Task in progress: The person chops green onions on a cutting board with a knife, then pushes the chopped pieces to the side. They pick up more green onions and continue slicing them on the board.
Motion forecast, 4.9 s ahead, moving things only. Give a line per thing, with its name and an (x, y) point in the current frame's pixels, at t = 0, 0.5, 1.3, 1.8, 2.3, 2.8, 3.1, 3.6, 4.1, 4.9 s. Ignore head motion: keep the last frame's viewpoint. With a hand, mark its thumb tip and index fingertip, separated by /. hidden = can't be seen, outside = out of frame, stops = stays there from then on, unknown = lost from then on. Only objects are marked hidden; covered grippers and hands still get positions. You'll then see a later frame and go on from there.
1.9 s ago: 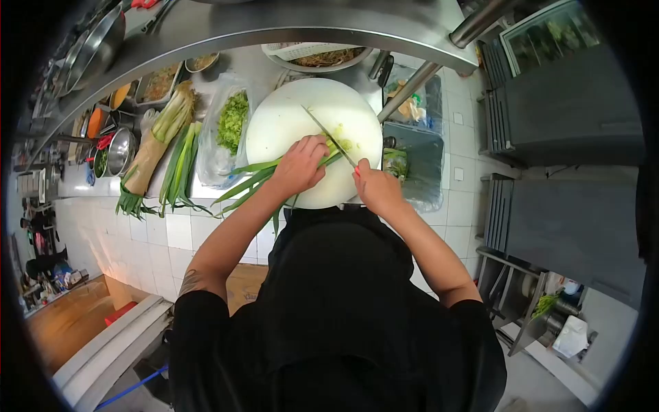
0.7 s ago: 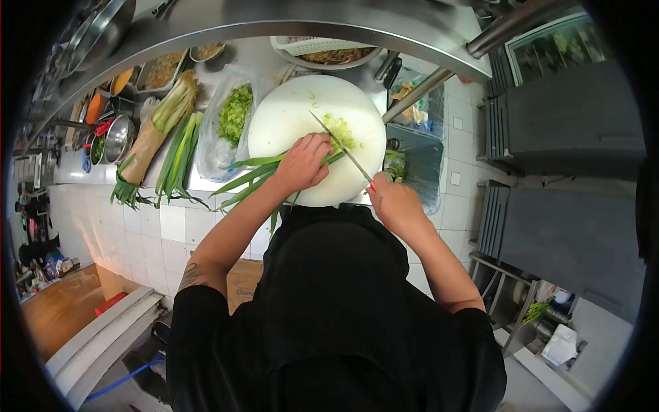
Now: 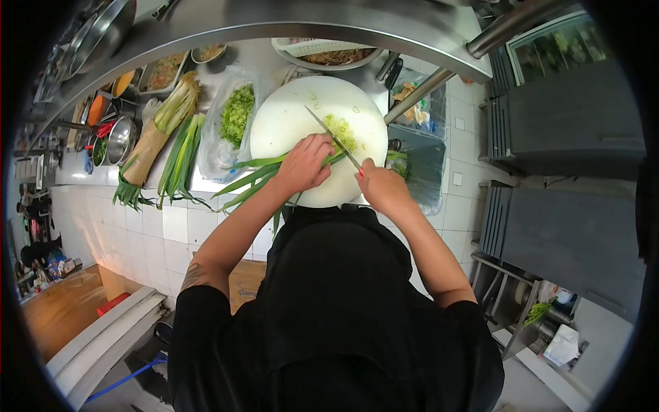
red-handled kitchen knife: (342, 147) (347, 154) (344, 155) (336, 148) (332, 141) (347, 160) (331, 145) (333, 149) (339, 143) (336, 153)
right hand: (358, 174)/(368, 172) (366, 189)/(376, 185) (364, 186)/(372, 186) (352, 175)/(361, 173) (347, 168)/(358, 166) (368, 192)/(378, 190) (348, 172)/(357, 168) (353, 177)/(362, 172) (355, 173)/(366, 170) (358, 187)/(367, 182)

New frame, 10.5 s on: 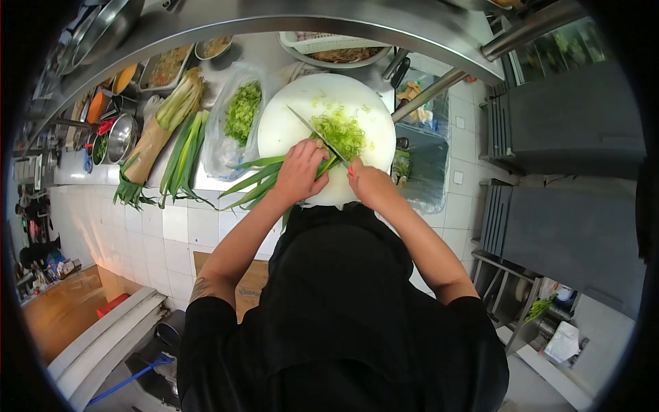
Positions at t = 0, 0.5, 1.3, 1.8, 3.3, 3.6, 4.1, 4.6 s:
red-handled kitchen knife: (326, 144) (327, 142) (326, 144) (324, 144) (335, 160) (327, 151) (330, 152) (347, 144)
small bunch of green onions: (276, 171) (275, 172) (275, 172) (275, 172) (274, 175) (274, 175) (275, 177) (294, 163)
right hand: (351, 174)/(360, 171) (350, 172)/(359, 168) (349, 172)/(358, 167) (346, 173)/(356, 169) (357, 188)/(367, 184) (351, 177)/(361, 174) (354, 177)/(363, 171) (364, 175)/(372, 171)

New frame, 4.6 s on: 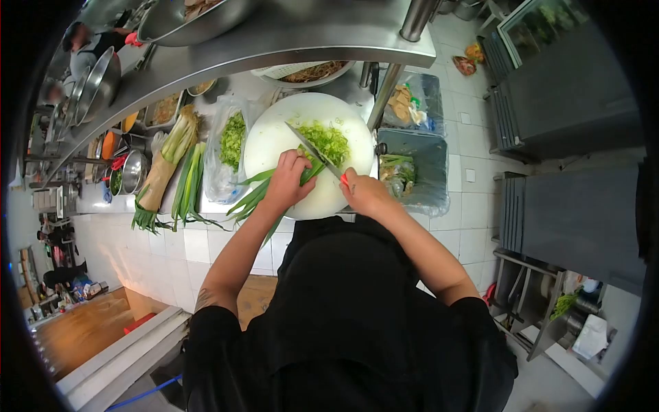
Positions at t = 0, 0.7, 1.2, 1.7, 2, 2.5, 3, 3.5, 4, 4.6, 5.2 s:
red-handled kitchen knife: (322, 159) (321, 166) (309, 151) (319, 165) (323, 161) (316, 163) (311, 159) stops
right hand: (342, 186)/(351, 181) (344, 195)/(355, 191) (330, 176)/(341, 172) (344, 192)/(356, 187) (347, 190)/(359, 186) (341, 188)/(352, 185) (335, 184)/(346, 180) (332, 178)/(342, 173) (335, 187)/(346, 182) (328, 179)/(339, 175) (328, 187)/(338, 181)

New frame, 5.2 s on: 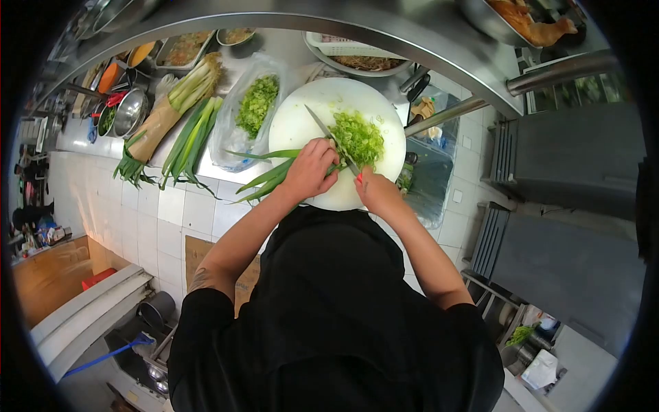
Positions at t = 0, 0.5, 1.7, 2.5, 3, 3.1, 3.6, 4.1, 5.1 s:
red-handled kitchen knife: (341, 147) (347, 158) (341, 155) (333, 149) (335, 155) (331, 148) (332, 154) (335, 160) (326, 154)
left hand: (335, 173)/(335, 161) (332, 176)/(335, 160) (332, 175)/(331, 162) (329, 177)/(329, 164) (329, 177)/(328, 165) (329, 175)/(328, 164) (328, 177)/(327, 165) (328, 178)/(324, 167) (324, 177)/(320, 168)
right hand: (356, 182)/(366, 178) (366, 192)/(377, 187) (359, 187)/(369, 184) (352, 179)/(362, 175) (355, 188)/(365, 185) (350, 179)/(360, 176) (351, 186)/(362, 183) (356, 191)/(368, 188) (349, 184)/(359, 181)

